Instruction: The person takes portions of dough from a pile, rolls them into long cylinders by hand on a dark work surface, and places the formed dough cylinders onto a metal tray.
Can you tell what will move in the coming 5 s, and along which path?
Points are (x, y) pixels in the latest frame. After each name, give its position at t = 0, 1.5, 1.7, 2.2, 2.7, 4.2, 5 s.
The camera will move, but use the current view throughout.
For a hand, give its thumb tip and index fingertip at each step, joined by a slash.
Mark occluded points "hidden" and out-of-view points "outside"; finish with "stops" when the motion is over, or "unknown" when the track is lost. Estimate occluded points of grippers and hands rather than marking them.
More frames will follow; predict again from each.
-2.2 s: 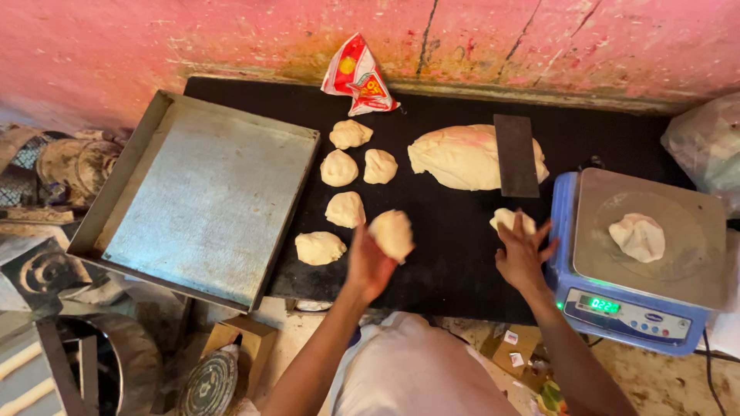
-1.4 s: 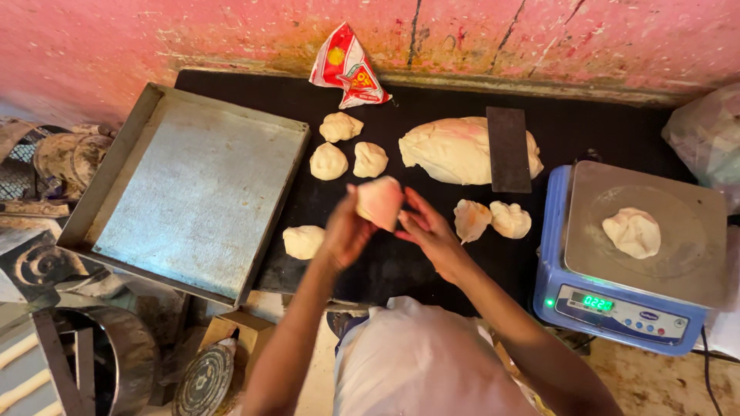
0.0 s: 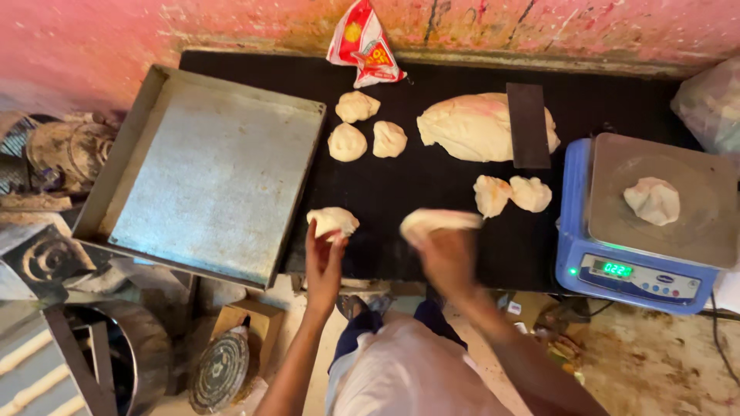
dough portion rolled into a cylinder: (439, 223) (446, 208) (436, 212) (429, 196) (413, 213) (399, 217) (403, 210)
oblong dough lump: (333, 222) (410, 88) (424, 91) (406, 96) stops
left hand: (340, 240)/(312, 214) (408, 63)/(394, 71) (420, 73)/(411, 76) (350, 194)/(345, 182) (385, 192)/(386, 170) (399, 275)/(401, 206) (387, 231)/(387, 218)
right hand: (421, 238)/(424, 231) (426, 240)/(437, 209) (426, 244)/(432, 210) (429, 217)/(431, 211) (403, 164)/(417, 144) (386, 251)/(406, 209) (369, 176)/(379, 148)

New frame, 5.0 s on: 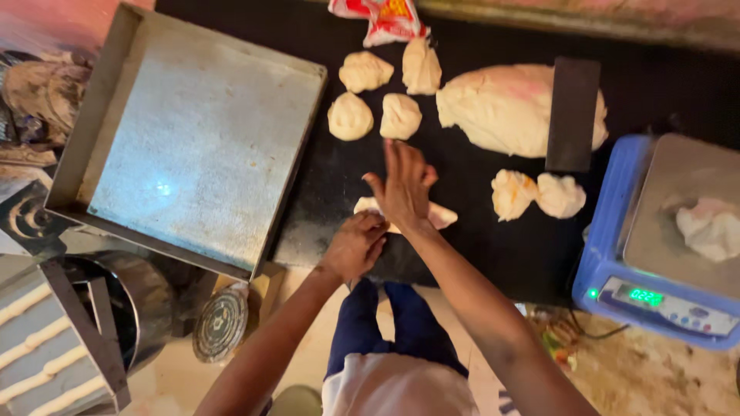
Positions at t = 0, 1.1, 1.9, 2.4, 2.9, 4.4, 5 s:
dough portion rolled into a cylinder: (406, 215) (403, 232) (406, 203) (410, 203) (409, 217) (401, 209) (404, 210)
left hand: (386, 237)/(387, 222) (412, 251)/(403, 217) (351, 208)/(332, 191) (400, 216)/(404, 189) (396, 232)/(410, 211) (346, 197)/(330, 172) (362, 180)/(355, 155)
right hand: (371, 174)/(385, 142) (401, 251)/(403, 224) (461, 208)/(470, 198) (418, 205)/(420, 200) (417, 217)/(418, 213) (413, 146)/(444, 106) (386, 154)/(403, 127)

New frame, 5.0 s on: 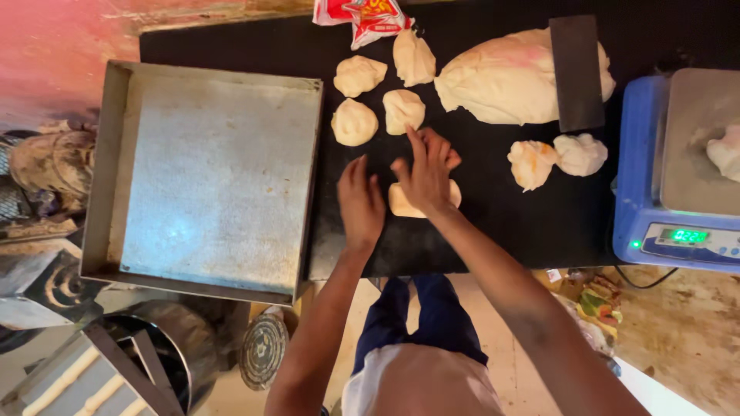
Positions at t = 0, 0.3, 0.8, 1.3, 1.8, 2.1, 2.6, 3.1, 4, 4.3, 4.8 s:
dough portion rolled into a cylinder: (423, 199) (415, 198) (417, 190) (422, 204) (426, 212) (423, 216) (420, 180) (417, 177) (434, 182) (427, 193) (425, 155)
left hand: (375, 177)/(363, 154) (435, 163)/(426, 141) (433, 164)/(421, 143) (421, 251)/(425, 223) (434, 246)/(429, 224) (431, 261)/(420, 225) (435, 212)/(427, 150) (422, 208)/(413, 184) (421, 170)/(418, 140) (431, 213)/(428, 175) (433, 162)/(434, 117)
right hand: (395, 146)/(406, 114) (427, 149)/(434, 114) (433, 136)/(427, 112) (417, 277)/(438, 224) (431, 260)/(442, 222) (405, 282)/(433, 225) (406, 210)/(439, 156) (393, 160)/(411, 110) (430, 116)/(447, 78) (415, 242)/(440, 181) (410, 181)/(444, 123)

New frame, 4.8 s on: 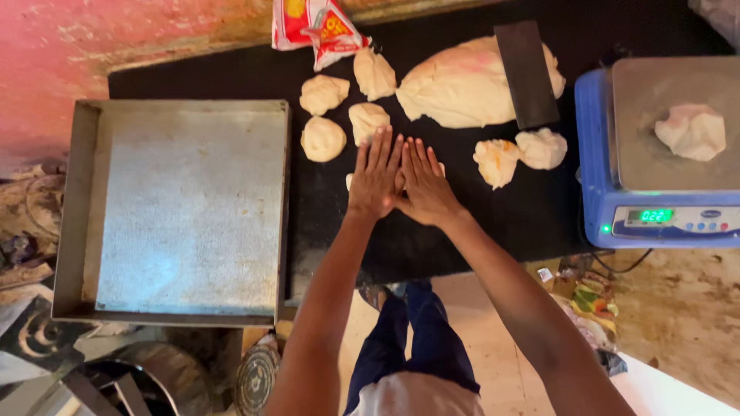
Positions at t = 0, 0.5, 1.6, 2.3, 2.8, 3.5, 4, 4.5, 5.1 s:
dough portion rolled into a cylinder: (395, 177) (395, 206) (383, 208) (398, 211) (393, 220) (400, 226) (388, 189) (385, 205) (385, 219)
left hand: (403, 182)/(398, 141) (403, 206)/(404, 181) (361, 212)/(339, 207) (410, 238)/(384, 202) (400, 267)/(383, 221) (422, 295)/(391, 235) (409, 218)/(379, 166) (393, 197)/(391, 186) (406, 265)/(377, 224)
right hand: (382, 201)/(408, 146) (373, 237)/(377, 174) (395, 212)/(410, 178) (389, 254)/(408, 203) (385, 273)/(400, 216) (399, 278)/(406, 226) (389, 221)/(393, 162) (386, 224)/(397, 167) (391, 268)/(406, 211)

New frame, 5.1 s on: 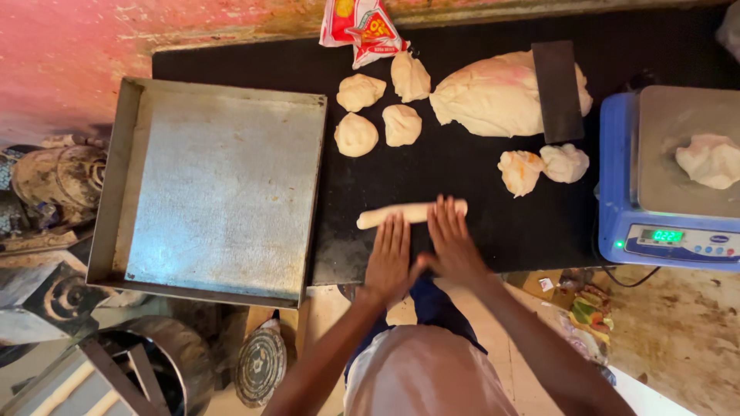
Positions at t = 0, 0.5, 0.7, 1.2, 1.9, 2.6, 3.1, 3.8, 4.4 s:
dough portion rolled into a cylinder: (412, 213) (409, 220) (409, 227) (410, 250) (403, 211) (409, 229) (406, 201) (404, 194) (400, 181)
left hand: (428, 259)/(404, 217) (418, 273)/(403, 234) (414, 246)/(402, 215) (409, 269)/(403, 244) (411, 214)/(401, 179) (413, 274)/(406, 227) (409, 212)/(394, 175) (412, 217)/(387, 159) (421, 207)/(388, 149)
right hand: (414, 261)/(433, 207) (425, 285)/(431, 225) (440, 268)/(442, 209) (433, 311)/(433, 255) (402, 226)/(414, 177) (404, 272)/(422, 221) (397, 207)/(414, 162) (388, 198)/(400, 158) (396, 185)/(401, 144)

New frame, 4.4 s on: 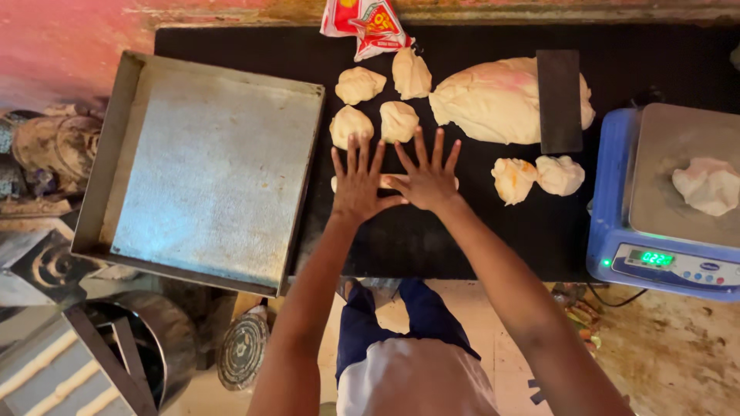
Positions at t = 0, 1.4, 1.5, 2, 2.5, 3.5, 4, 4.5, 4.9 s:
dough portion rolled into a cylinder: (394, 183) (307, 230) (271, 238) (246, 249) (248, 257) stops
round dough lump: (351, 127) (351, 127) (351, 127) (351, 127) (348, 131) (471, 197) (426, 189) (418, 212) (419, 224)
left hand: (408, 210)/(382, 149) (250, 234)/(233, 209) (216, 240)/(204, 221) (161, 246)/(155, 233) (284, 285)/(289, 273) (370, 217)/(362, 199) (369, 215)/(360, 195) (361, 217)/(353, 198) (372, 225)/(363, 205)
right hand: (387, 186)/(396, 145) (340, 271)/(330, 249) (293, 275)/(283, 256) (270, 284)/(269, 273) (341, 123)/(357, 109) (447, 222)/(447, 212) (407, 188)/(419, 182) (404, 219)/(424, 208) (392, 260)/(410, 224)

